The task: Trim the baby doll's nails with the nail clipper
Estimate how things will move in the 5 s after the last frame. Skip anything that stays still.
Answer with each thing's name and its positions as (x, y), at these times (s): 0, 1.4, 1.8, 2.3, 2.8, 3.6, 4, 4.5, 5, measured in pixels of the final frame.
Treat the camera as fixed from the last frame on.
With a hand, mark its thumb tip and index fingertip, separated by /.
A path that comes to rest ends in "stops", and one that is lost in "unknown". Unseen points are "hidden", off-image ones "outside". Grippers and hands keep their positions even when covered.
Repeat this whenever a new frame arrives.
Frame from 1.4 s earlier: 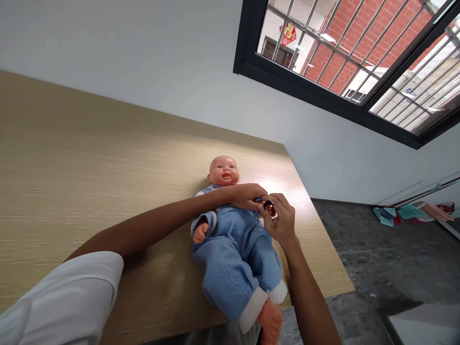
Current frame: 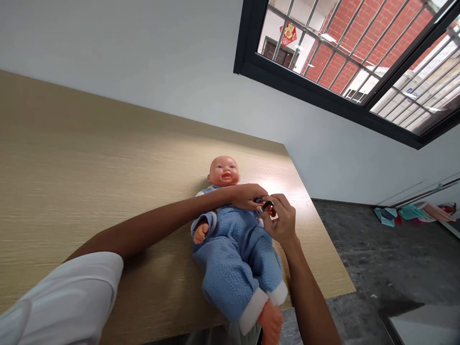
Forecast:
metal nail clipper: (267, 206) (267, 206) (268, 204) (268, 204) (267, 204) (269, 204) (269, 203) (281, 200) (280, 200)
left hand: (269, 214)/(263, 210) (269, 213)/(262, 210) (268, 213)/(263, 210) (269, 213)/(262, 210) (268, 213)/(264, 211) (269, 214)/(262, 210) (269, 215)/(264, 210) (269, 211)/(259, 210) (269, 201)/(266, 205)
right hand: (262, 208)/(261, 202) (262, 208)/(260, 202) (262, 207)/(263, 200) (261, 208)/(262, 200) (262, 208)/(263, 199) (261, 207)/(264, 200) (263, 206)/(264, 199) (271, 202)/(277, 196) (270, 202)/(278, 197)

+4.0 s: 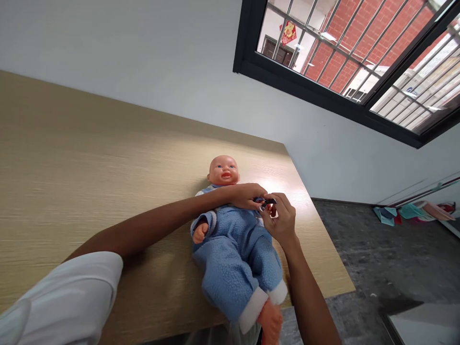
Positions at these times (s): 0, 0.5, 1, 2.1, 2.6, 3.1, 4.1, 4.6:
metal nail clipper: (269, 202) (281, 200) (280, 199) (274, 200) (271, 204) stops
left hand: (269, 214)/(264, 210) (269, 210)/(259, 209) (269, 200)/(266, 204) (271, 201)/(262, 206) (270, 209)/(266, 205) unknown
right hand: (263, 206)/(264, 198) (271, 201)/(277, 196) (270, 202)/(278, 196) (265, 204)/(271, 197) (267, 206)/(266, 198) (268, 205)/(267, 198) (269, 205)/(268, 197) (264, 206)/(266, 201)

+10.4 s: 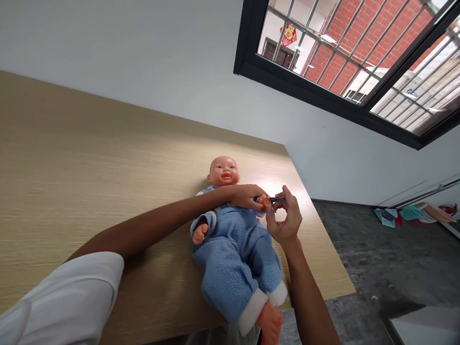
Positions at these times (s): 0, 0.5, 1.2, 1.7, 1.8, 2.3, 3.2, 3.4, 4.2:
metal nail clipper: (275, 200) (273, 195) (271, 195) (270, 194) (269, 194) (268, 194) (267, 196) (271, 196) (275, 198)
right hand: (271, 207)/(285, 187) (271, 203)/(282, 190) (269, 202)/(273, 190) (270, 202)/(276, 189) (270, 201)/(275, 190) (268, 202)/(273, 190) (263, 206)/(272, 193) (266, 206)/(278, 192) (271, 205)/(279, 194)

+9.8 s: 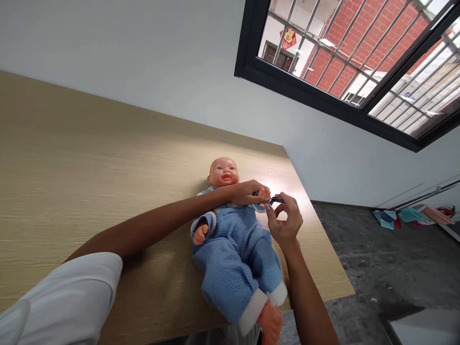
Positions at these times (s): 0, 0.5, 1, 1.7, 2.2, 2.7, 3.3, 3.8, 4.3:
right hand: (269, 206)/(279, 195) (269, 206)/(278, 195) (269, 206)/(280, 194) (272, 206)/(279, 192) (271, 205)/(284, 191) (274, 205)/(291, 191) (269, 207)/(279, 193) stops

